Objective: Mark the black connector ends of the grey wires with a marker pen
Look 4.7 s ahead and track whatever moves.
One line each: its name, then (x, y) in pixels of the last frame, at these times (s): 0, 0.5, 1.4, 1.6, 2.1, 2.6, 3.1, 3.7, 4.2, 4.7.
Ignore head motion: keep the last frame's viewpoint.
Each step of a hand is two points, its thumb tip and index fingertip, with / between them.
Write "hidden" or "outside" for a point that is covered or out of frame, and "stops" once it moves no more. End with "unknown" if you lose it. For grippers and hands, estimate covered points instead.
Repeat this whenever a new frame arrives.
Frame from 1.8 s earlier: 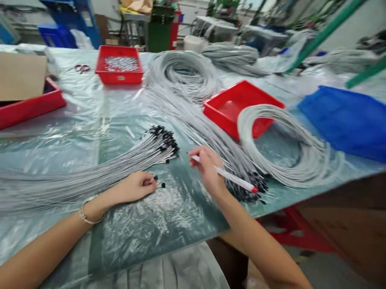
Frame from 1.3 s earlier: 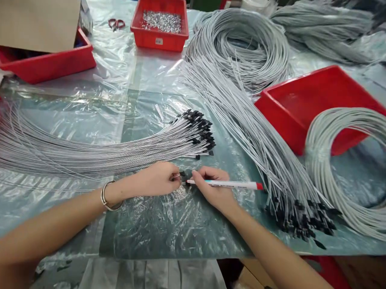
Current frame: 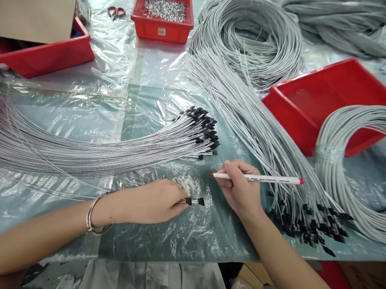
white marker pen with red ends: (257, 178) (267, 182) (233, 191) (233, 193) (237, 185) (274, 175) (306, 183) (239, 182) stops
grey wires with black connectors: (184, 201) (184, 195) (185, 187) (185, 187) (185, 186) (166, 220) stops
grey wires with black connectors: hidden hidden hidden hidden hidden (190, 155) (201, 155) (191, 176) stops
right hand: (223, 163)/(225, 181) (232, 163)/(230, 180) (197, 178)/(208, 195) (198, 178)/(208, 196) (202, 174)/(209, 191) (241, 154)/(243, 175) (267, 156)/(259, 175) (206, 169)/(213, 185) (202, 171)/(206, 184) (204, 170)/(209, 186)

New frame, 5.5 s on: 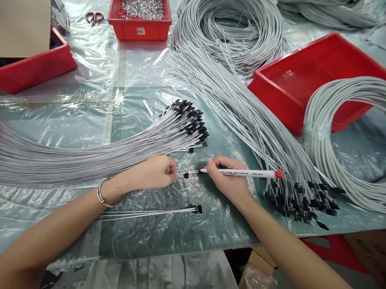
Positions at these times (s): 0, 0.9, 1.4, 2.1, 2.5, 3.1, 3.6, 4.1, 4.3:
white marker pen with red ends: (241, 173) (241, 173) (260, 162) (291, 168) (270, 170) (239, 173) stops
grey wires with black connectors: (180, 173) (181, 174) (186, 197) (169, 206) stops
grey wires with black connectors: hidden hidden hidden (193, 137) (192, 164) (187, 163) stops
left hand: (178, 179)/(172, 182) (177, 178)/(172, 182) (184, 223)/(179, 215) (196, 138)/(189, 146) (195, 169)/(183, 176) (189, 169)/(173, 173) stops
right hand: (207, 161)/(212, 175) (208, 163)/(214, 178) (228, 148)/(228, 165) (258, 145)/(252, 164) (237, 150)/(230, 168) (207, 161)/(212, 176) (206, 164)/(213, 178) (208, 160)/(211, 174) (207, 161)/(210, 174)

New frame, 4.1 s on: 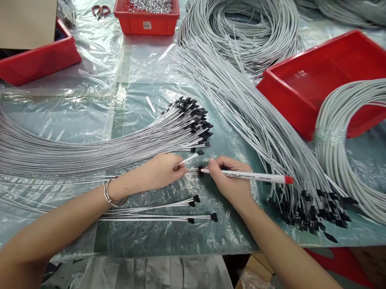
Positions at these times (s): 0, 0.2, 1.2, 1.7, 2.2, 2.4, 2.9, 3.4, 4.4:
white marker pen with red ends: (246, 175) (244, 175) (281, 175) (277, 177) (238, 178) (237, 179) (239, 177) (271, 167) (279, 172)
grey wires with black connectors: (189, 166) (189, 166) (194, 165) (191, 177) (190, 181) (191, 181) (191, 181) (187, 208) (168, 213)
left hand: (189, 170)/(173, 175) (188, 170)/(173, 175) (193, 166)/(189, 180) (192, 173)/(181, 179) (190, 178)/(177, 184) (189, 178)/(176, 183) (189, 177)/(177, 184) (185, 209)/(176, 203) (207, 189)/(189, 191)
right hand: (210, 161)/(212, 176) (208, 162)/(212, 176) (240, 153)/(235, 169) (235, 155)/(228, 171) (204, 167)/(213, 184) (203, 167)/(210, 183) (204, 166)/(211, 183) (238, 149)/(234, 168) (251, 148)/(240, 164)

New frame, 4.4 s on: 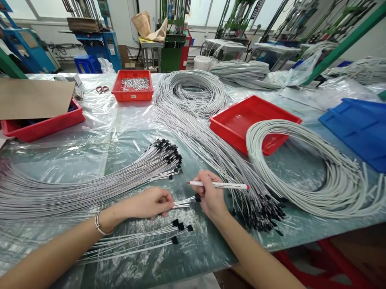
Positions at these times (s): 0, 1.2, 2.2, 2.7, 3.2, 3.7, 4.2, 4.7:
white marker pen with red ends: (218, 185) (204, 196) (204, 195) (204, 194) (207, 191) (223, 182) (223, 182) (217, 183)
grey wires with black connectors: (181, 202) (169, 193) (169, 194) (169, 194) (170, 194) (173, 197) (173, 204) (174, 203)
left hand: (180, 206)/(171, 212) (170, 197)/(160, 201) (169, 198)/(160, 201) (169, 198)/(159, 201) (170, 198)/(160, 201) (174, 200)/(163, 208) (176, 209)/(171, 209) (177, 208)/(174, 209)
right hand: (200, 171)/(198, 183) (179, 188)/(185, 201) (179, 187)/(183, 199) (179, 187)/(184, 199) (183, 183)/(184, 194) (205, 171)/(205, 182) (204, 172)/(205, 186) (200, 176)/(204, 191)

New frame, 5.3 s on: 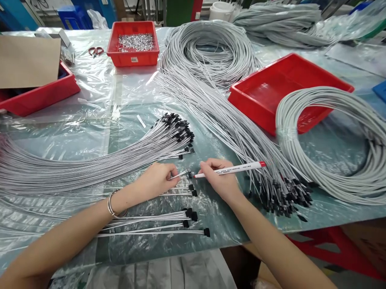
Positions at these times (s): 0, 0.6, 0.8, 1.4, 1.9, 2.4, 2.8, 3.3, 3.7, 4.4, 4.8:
white marker pen with red ends: (229, 169) (220, 177) (219, 177) (230, 172) (237, 173) (218, 177) (217, 178) (227, 171) (239, 165) (256, 166) (256, 165)
grey wires with black connectors: (180, 177) (179, 175) (179, 175) (179, 175) (180, 183) (180, 183) (180, 183) (180, 184) (180, 199) (166, 199) (166, 199)
left hand: (181, 180)/(174, 183) (180, 178)/(172, 183) (180, 178)/(172, 184) (182, 177)/(173, 184) (182, 181)/(178, 184) (180, 182)/(174, 186) (179, 183)/(174, 186) (181, 186)/(176, 189) (178, 205)/(178, 200) (175, 162)/(172, 158) (177, 157)/(172, 155)
right hand: (199, 162)/(204, 178) (191, 170)/(197, 182) (190, 170)/(196, 182) (199, 164)/(203, 179) (205, 161)/(203, 175) (190, 170)/(198, 183) (189, 172)/(198, 184) (197, 163)/(200, 177) (211, 154)/(211, 169) (226, 150)/(225, 166) (228, 149)/(225, 165)

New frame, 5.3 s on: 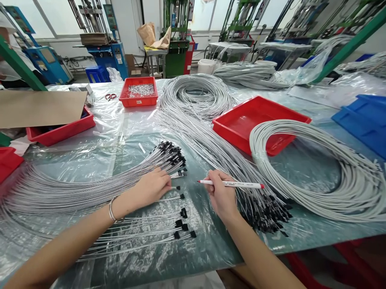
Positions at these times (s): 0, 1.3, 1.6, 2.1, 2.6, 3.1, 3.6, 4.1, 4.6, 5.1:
white marker pen with red ends: (230, 184) (207, 190) (207, 189) (221, 179) (225, 182) (226, 182) (230, 181) (233, 177) (202, 174) (224, 178)
grey wires with black connectors: (160, 217) (160, 217) (160, 217) (160, 217) (176, 237) (162, 236) stops
grey wires with black connectors: (173, 188) (179, 194) (179, 194) (178, 200) (176, 232) (169, 231) stops
grey wires with black connectors: hidden (173, 177) (173, 177) (173, 177) (173, 177) (173, 177) (177, 179) (185, 195) (185, 197) (182, 195)
left hand: (173, 188)/(168, 189) (176, 194)/(170, 200) (177, 194)/(171, 200) (177, 205)/(170, 205) (169, 234)/(166, 239) (169, 220)/(167, 225) (175, 182)/(172, 184) (184, 200)/(178, 207) (188, 199)/(182, 208) (184, 197)/(179, 207)
right hand: (208, 170)/(209, 184) (185, 185)/(192, 197) (186, 185)/(193, 196) (199, 170)/(206, 184) (203, 171)/(207, 184) (204, 171)/(208, 186) (208, 169)/(210, 183) (211, 164)/(210, 177) (183, 165)/(184, 180) (199, 166)/(197, 178)

